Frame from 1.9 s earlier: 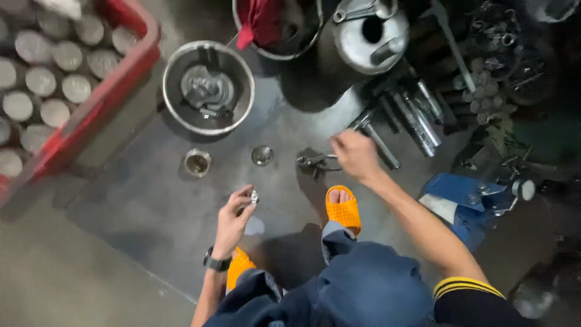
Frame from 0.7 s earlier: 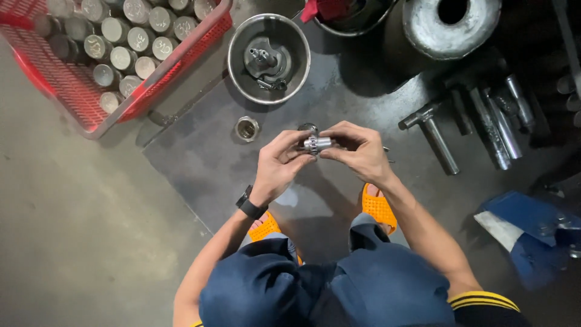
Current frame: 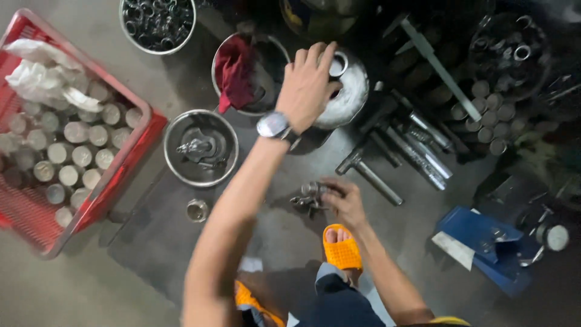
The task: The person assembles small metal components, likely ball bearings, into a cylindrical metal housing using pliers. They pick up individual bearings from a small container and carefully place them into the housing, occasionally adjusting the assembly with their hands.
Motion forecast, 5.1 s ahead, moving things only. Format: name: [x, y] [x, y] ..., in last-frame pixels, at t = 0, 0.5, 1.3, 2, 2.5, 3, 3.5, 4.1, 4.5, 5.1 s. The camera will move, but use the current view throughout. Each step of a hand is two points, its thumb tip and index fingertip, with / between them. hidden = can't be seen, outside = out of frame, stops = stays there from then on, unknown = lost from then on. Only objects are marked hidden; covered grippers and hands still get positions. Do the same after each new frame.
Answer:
small roller bearing cage: [310, 189] [334, 181] [324, 199] [321, 192] hidden hidden hidden [342, 221] [312, 206] [205, 243]
short steel crank pin: [315, 189] [340, 182] [332, 196] [326, 189] [341, 198] [337, 199] [341, 184] [342, 220] [319, 201] [331, 113]
steel connecting rod: [330, 66] [298, 176] [316, 207] [320, 211] [327, 217] [327, 213] [332, 199] [322, 69] [309, 81] hidden
left hand: [337, 88]/[332, 48] [287, 173]/[297, 150] [316, 207]/[315, 182] [315, 204]/[317, 186] [330, 205]/[321, 222] [317, 199]/[342, 222] [331, 193]/[337, 208] [324, 80]/[316, 63] [295, 215]/[308, 194] [215, 246]/[209, 234]
right hand: [320, 197]/[318, 183] [339, 189]/[348, 174] [327, 207]/[331, 191] [330, 194]/[327, 185] [346, 211]/[335, 183] [344, 189]/[338, 189] [351, 175]/[344, 175] [344, 227]/[337, 213] [307, 212]/[306, 200] [315, 137]/[311, 125]

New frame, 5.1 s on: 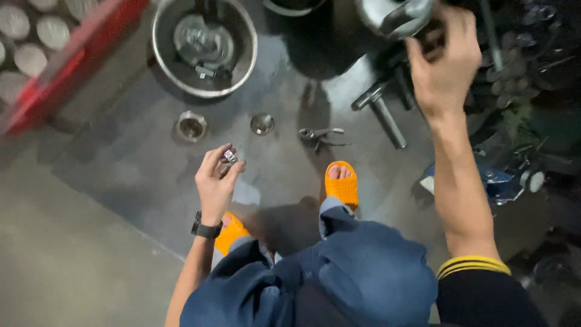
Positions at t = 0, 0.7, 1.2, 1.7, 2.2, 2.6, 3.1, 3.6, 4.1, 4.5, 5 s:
small roller bearing cage: [229, 157] [242, 159] [237, 158] [237, 162] [235, 157] [236, 154] [233, 154] [236, 151] stops
metal pliers: [321, 136] [290, 140] [258, 160] [250, 164] [251, 159] [250, 156] [249, 156] [252, 156] stops
left hand: [241, 162]/[233, 147] [253, 165]/[239, 151] [246, 163]/[233, 148] [233, 160]/[239, 156] [235, 158]/[240, 149] stops
right hand: [414, 30]/[427, 7] [284, 149]/[293, 163] [267, 164]/[269, 161] [257, 169]/[259, 164] [261, 163]/[255, 152] [258, 162]/[262, 158] [256, 162]/[253, 151] [263, 158]/[266, 155] [255, 164]/[256, 157] [261, 160]/[259, 152] [263, 163]/[267, 160]

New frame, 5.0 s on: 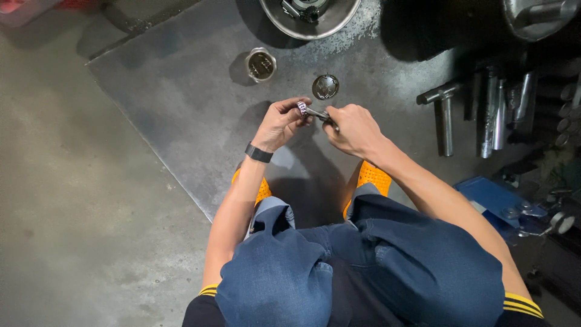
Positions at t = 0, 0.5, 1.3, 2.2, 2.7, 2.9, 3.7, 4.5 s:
right hand: [330, 126]/[333, 123] [326, 126]/[322, 110] [327, 125]/[321, 112] [327, 125]/[328, 123] [332, 122]/[334, 121] [326, 125]/[324, 117] [328, 126]/[323, 112] [326, 126]/[323, 112]

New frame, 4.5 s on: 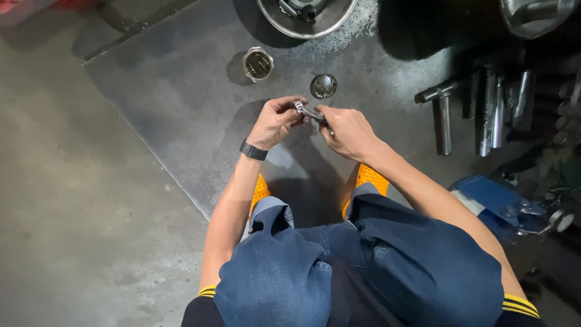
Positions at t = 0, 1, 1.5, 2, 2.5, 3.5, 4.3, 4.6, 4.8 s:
small roller bearing cage: [299, 107] [254, 74] [273, 69] [295, 102] [297, 102] [297, 105] stops
metal pliers: [320, 118] [342, 133] [346, 129] [318, 111] [319, 112] [318, 115] stops
left hand: [302, 112]/[305, 101] [263, 76]/[258, 68] [278, 71]/[279, 63] [292, 99]/[301, 93] [301, 105]/[305, 98] [302, 107]/[302, 102] [298, 108]/[302, 102] stops
right hand: [324, 126]/[321, 112] [345, 144]/[342, 128] [346, 137]/[341, 121] [320, 117]/[315, 107] [326, 122]/[330, 119] [328, 124]/[330, 118] [326, 123]/[330, 124] [323, 125]/[321, 112] [321, 126]/[316, 115]

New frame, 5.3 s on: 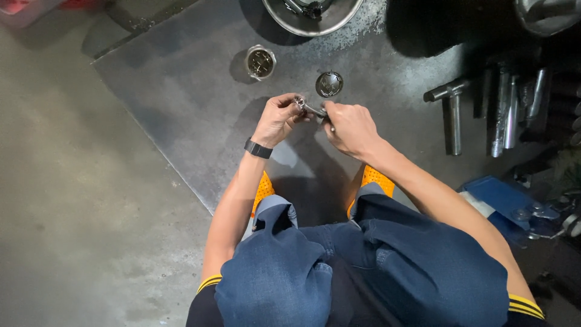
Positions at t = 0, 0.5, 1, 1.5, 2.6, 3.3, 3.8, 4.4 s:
small roller bearing cage: [300, 102] [302, 108] [290, 97] [270, 67] [435, 119] hidden hidden hidden
metal pliers: [320, 114] [322, 115] [350, 109] [406, 115] [413, 117] stops
small glass jar of rollers: [260, 62] [260, 62] [260, 62] [260, 62] [260, 62] [260, 62] [257, 64] [321, 92]
round metal jar lid: [329, 84] [329, 84] [329, 84] [329, 84] [329, 84] [329, 84] [328, 84] [356, 95]
left hand: [304, 106]/[305, 99] [302, 107]/[307, 102] [291, 98]/[293, 94] [274, 61]/[273, 59] [374, 136]/[374, 118] [291, 122]/[291, 116] [279, 96]/[245, 51] [314, 109]/[318, 72]
right hand: [329, 120]/[329, 115] [331, 124]/[335, 125] [354, 119]/[351, 102] [405, 124]/[407, 129] [420, 132]/[440, 111] [540, 77]/[566, 62] [332, 102]/[342, 75] [357, 113]/[364, 82]

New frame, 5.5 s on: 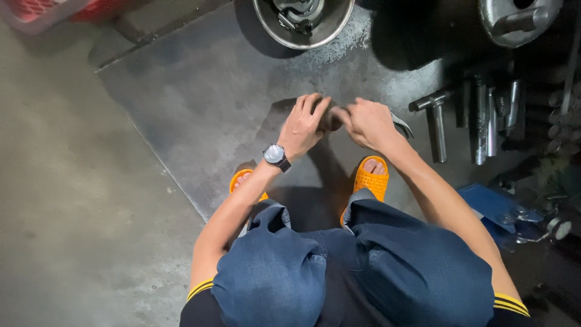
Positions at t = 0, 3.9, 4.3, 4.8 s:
small glass jar with metal lid: hidden hidden [288, 98] [325, 129]
right hand: [335, 112]/[352, 121] [418, 150]/[416, 120] [313, 113]/[324, 77] [321, 128]/[337, 125]

